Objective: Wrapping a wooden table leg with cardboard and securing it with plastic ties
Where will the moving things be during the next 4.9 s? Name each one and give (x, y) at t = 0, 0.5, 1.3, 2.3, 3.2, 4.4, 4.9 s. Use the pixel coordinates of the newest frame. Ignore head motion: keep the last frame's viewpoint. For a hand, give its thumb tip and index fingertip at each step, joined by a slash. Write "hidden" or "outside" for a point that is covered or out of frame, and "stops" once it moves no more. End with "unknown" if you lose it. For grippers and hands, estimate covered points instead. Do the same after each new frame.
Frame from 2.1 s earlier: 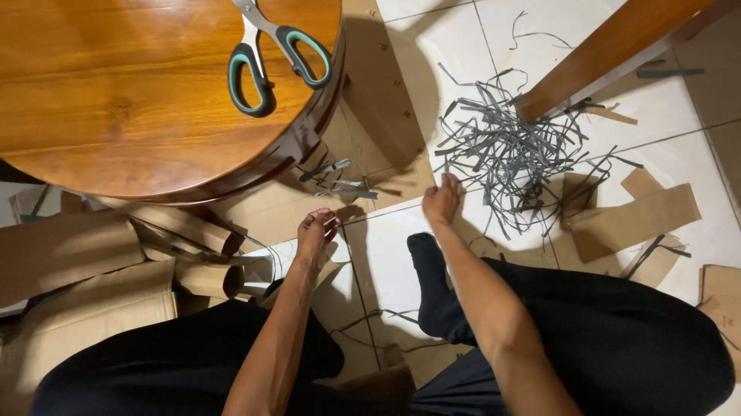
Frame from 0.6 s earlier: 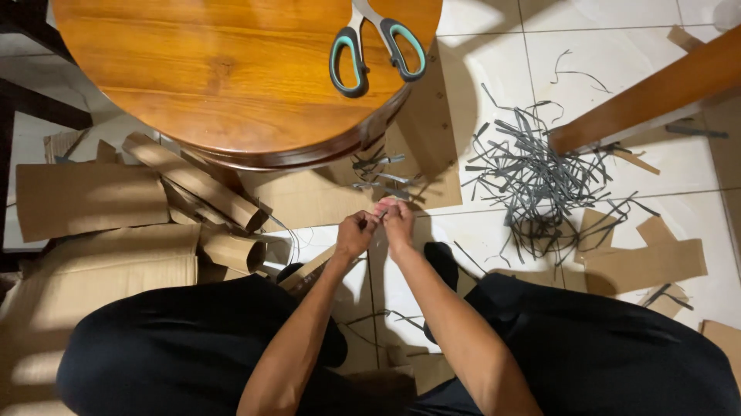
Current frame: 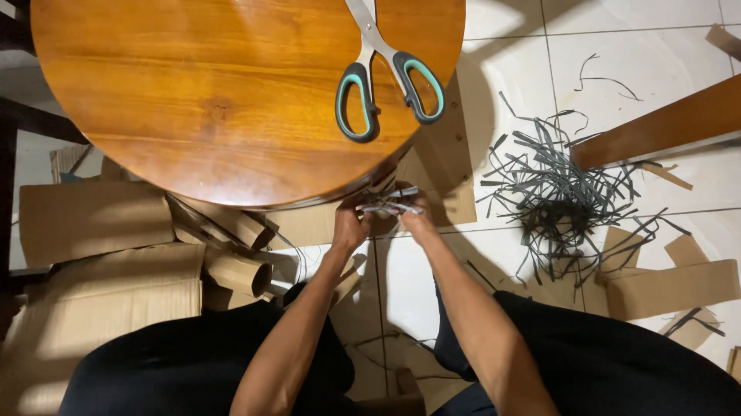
grey plastic tie: (388, 208) (396, 212) (384, 213) (384, 220) (386, 223) (388, 216) (392, 225)
left hand: (371, 213)/(364, 199) (369, 212)/(365, 204) (379, 213)/(381, 212) (384, 219)/(383, 217) (387, 220)/(386, 216) (353, 220)/(358, 224) (376, 241)/(376, 244)
right hand: (397, 206)/(398, 201) (396, 198)/(394, 192) (391, 228)/(385, 226) (385, 228)/(384, 231) (394, 228)/(391, 228) (414, 221)/(416, 210) (399, 228)/(404, 214)

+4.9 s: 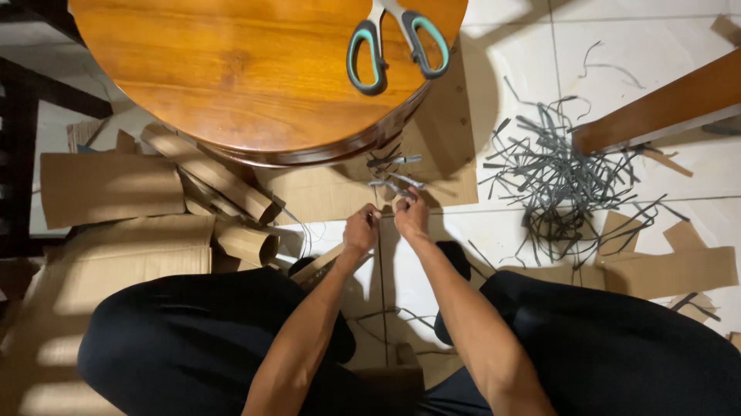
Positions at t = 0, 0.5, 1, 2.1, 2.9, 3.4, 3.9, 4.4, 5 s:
left hand: (376, 214)/(376, 217) (381, 212)/(379, 219) (381, 211)/(380, 218) (379, 197)/(382, 201) (377, 196)/(381, 195) (381, 205)/(382, 199) (366, 200)/(367, 203) (364, 205)/(364, 204) (369, 197)/(363, 198)
right hand: (398, 201)/(403, 189) (382, 203)/(381, 202) (383, 197)/(384, 196) (390, 195)/(385, 191) (384, 195)/(379, 197) (385, 202)/(383, 199) (397, 194)/(395, 194) (399, 200)/(399, 195) (405, 190)/(404, 190)

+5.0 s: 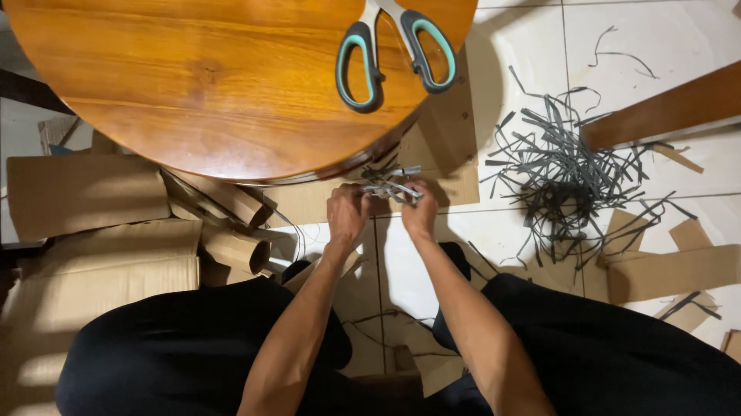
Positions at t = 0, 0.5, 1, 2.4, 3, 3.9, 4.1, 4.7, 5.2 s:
left hand: (368, 195)/(362, 196) (374, 194)/(367, 197) (378, 194)/(376, 195) (368, 201)/(362, 196) (373, 200)/(366, 195) (376, 190)/(380, 191) stops
right hand: (407, 186)/(405, 186) (395, 191)/(393, 194) (388, 198)/(382, 197) (402, 197)/(410, 184) (392, 196)/(384, 199) (383, 201)/(380, 205) (384, 198)/(387, 201) (383, 195)/(383, 191) (387, 191)/(386, 190)

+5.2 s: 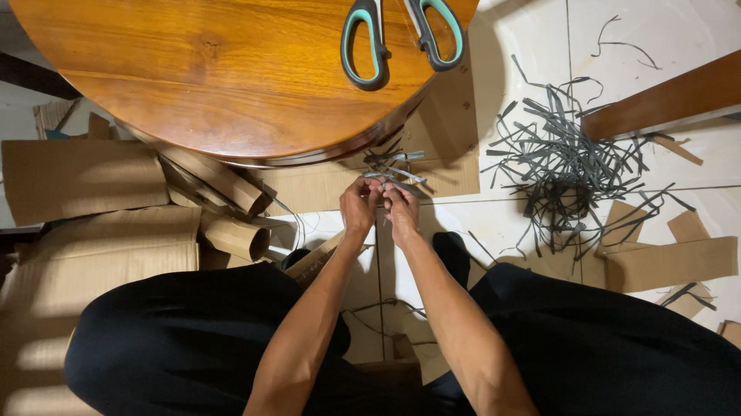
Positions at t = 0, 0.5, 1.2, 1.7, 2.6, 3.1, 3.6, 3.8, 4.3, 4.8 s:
grey plastic tie: (386, 185) (386, 183) (388, 186) (396, 188) (401, 174) stops
left hand: (378, 191)/(378, 188) (380, 189)/(372, 191) (381, 193)/(373, 194) (377, 188)/(369, 191) outside unknown
right hand: (387, 187)/(386, 186) (386, 184)/(385, 187) (388, 185)/(386, 191) (400, 184)/(401, 181) (430, 190)/(427, 192) (432, 196)/(430, 195) (419, 193)/(418, 193) (425, 169)/(426, 168) (480, 42)/(483, 30) (412, 74)/(421, 78)

